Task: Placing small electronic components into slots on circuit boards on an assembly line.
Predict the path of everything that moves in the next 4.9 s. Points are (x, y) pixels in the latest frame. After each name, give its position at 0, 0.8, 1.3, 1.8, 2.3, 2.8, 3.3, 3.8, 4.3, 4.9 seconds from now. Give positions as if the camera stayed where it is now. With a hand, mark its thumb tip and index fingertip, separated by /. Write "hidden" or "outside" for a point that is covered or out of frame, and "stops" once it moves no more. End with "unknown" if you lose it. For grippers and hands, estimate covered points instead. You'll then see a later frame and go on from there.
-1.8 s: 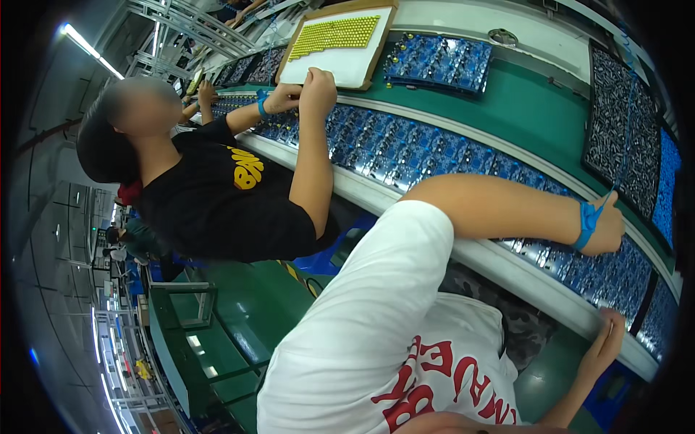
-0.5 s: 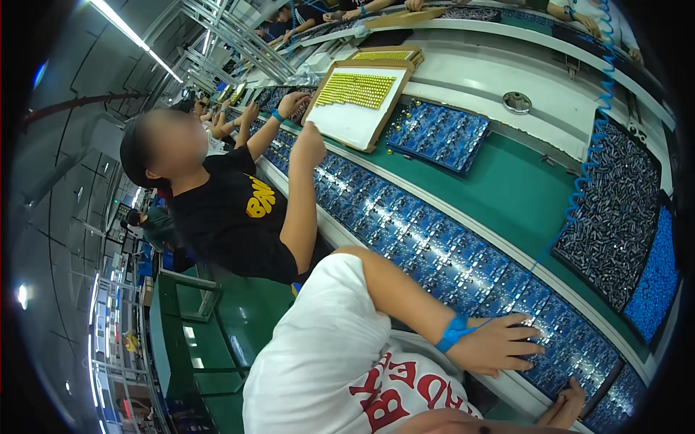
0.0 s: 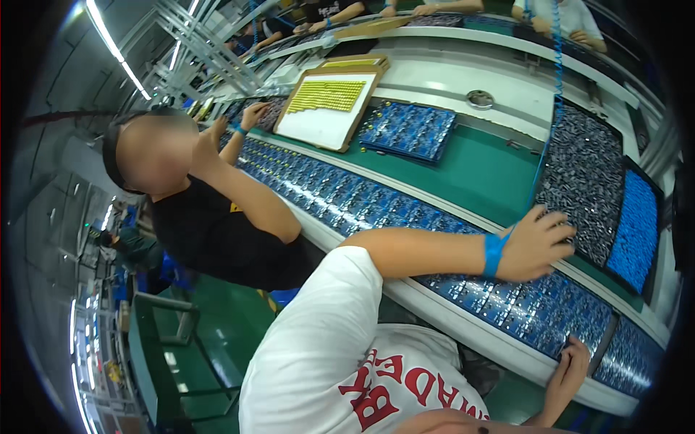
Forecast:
left hand: (547, 272)/(571, 252) (580, 217)/(588, 192) (575, 217)/(582, 195) (570, 215)/(579, 194) (584, 222)/(591, 205) (578, 221)/(582, 208) (570, 206)/(570, 202) (575, 202)/(574, 199) (578, 197)/(577, 194) (531, 285)/(535, 282)
right hand: (569, 356)/(569, 354) (574, 351)/(574, 352) (573, 354)/(572, 354) (575, 345)/(575, 342) (583, 346)/(587, 339) (576, 350)/(586, 338) (558, 331)/(556, 319) (557, 325)/(557, 318) (551, 322)/(550, 316) (547, 323)/(547, 318)

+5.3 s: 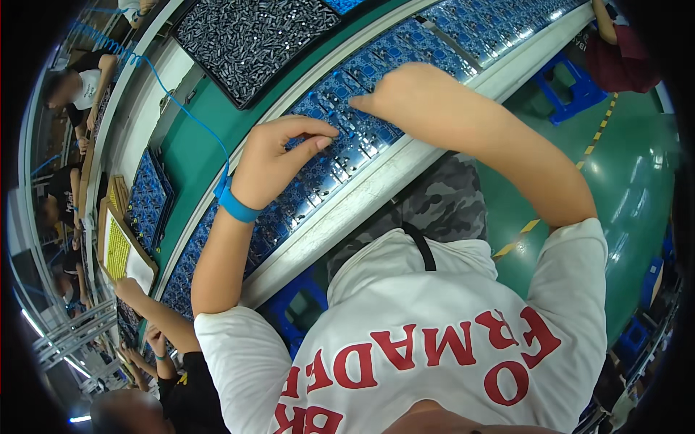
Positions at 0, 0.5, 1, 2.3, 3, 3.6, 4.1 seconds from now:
small black capacitor: (336, 138) (367, 143) (375, 149) hidden hidden hidden hidden
small black capacitor: hidden hidden hidden hidden (328, 122) (357, 122) (354, 123)
left hand: (324, 142)/(331, 133) (354, 148)/(362, 138) (358, 154)/(371, 145) (248, 49)/(246, 51) (318, 128)/(324, 118) (344, 125)/(359, 113) (339, 126)/(357, 116)
right hand: (394, 108)/(375, 104) outside outside (360, 85)/(358, 81) (419, 388)/(375, 401) (501, 382)/(494, 385) (503, 345)/(512, 341)

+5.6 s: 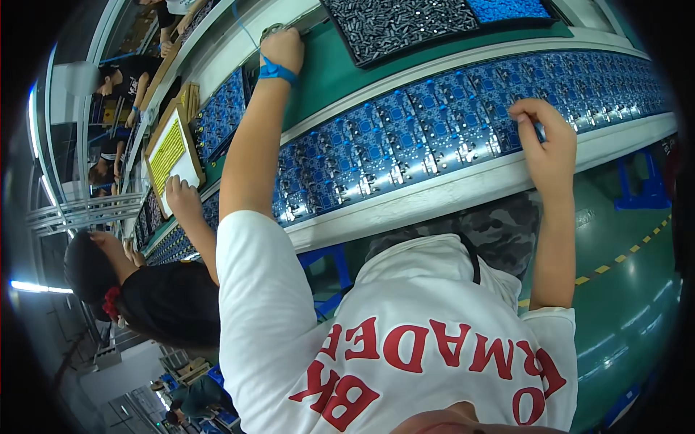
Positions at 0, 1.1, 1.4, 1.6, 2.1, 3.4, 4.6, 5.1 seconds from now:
left hand: (298, 38)/(294, 37) (244, 193)/(241, 193) (244, 190)/(243, 191) (247, 188)/(243, 190) (248, 186)/(243, 189) (284, 73)/(281, 65) (261, 180)/(257, 180) (262, 181)/(258, 180)
right hand: (523, 116)/(515, 108) (526, 129)/(520, 126) (529, 130)/(524, 127) stops

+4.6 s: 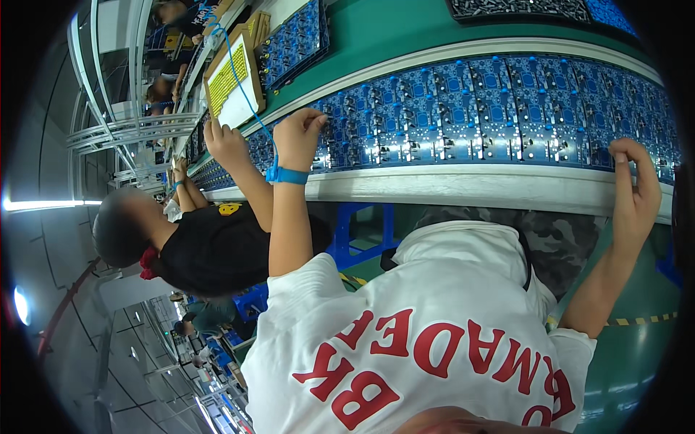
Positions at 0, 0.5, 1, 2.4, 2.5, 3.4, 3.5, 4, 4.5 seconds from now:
small black capacitor: (327, 117) (329, 118) (329, 121) (336, 102) (331, 111) (348, 115) stops
left hand: (325, 118)/(320, 116) (325, 118)/(321, 116) (328, 119)/(323, 117) (333, 108)/(334, 99) (326, 114)/(326, 107) (343, 118)/(342, 110) (342, 118)/(341, 110) stops

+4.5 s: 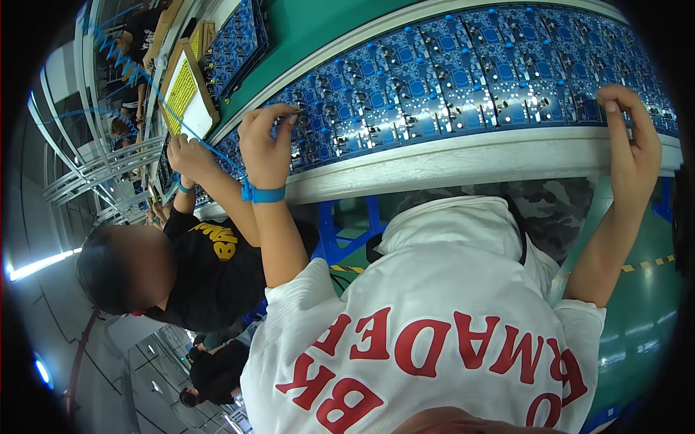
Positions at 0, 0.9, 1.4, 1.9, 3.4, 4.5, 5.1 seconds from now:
left hand: (291, 118)/(291, 108) (290, 118)/(299, 103) (285, 117)/(299, 103) (265, 72)/(267, 55) (310, 97)/(321, 91) (312, 109)/(313, 99) (316, 104)/(318, 96)
right hand: (609, 101)/(602, 88) (610, 101)/(602, 88) (610, 101)/(603, 87) (612, 104)/(603, 91) (616, 108)/(610, 100) (617, 104)/(610, 95) (619, 105)/(612, 95)

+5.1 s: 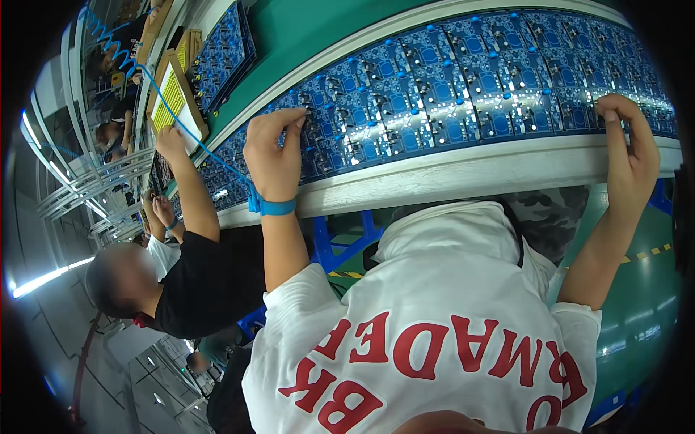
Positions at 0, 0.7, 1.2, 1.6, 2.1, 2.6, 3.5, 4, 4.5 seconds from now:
left hand: (300, 119)/(301, 111) (297, 122)/(301, 114) (297, 122)/(302, 114) (296, 124)/(301, 114) (287, 66)/(293, 53) outside (322, 102)/(318, 98) stops

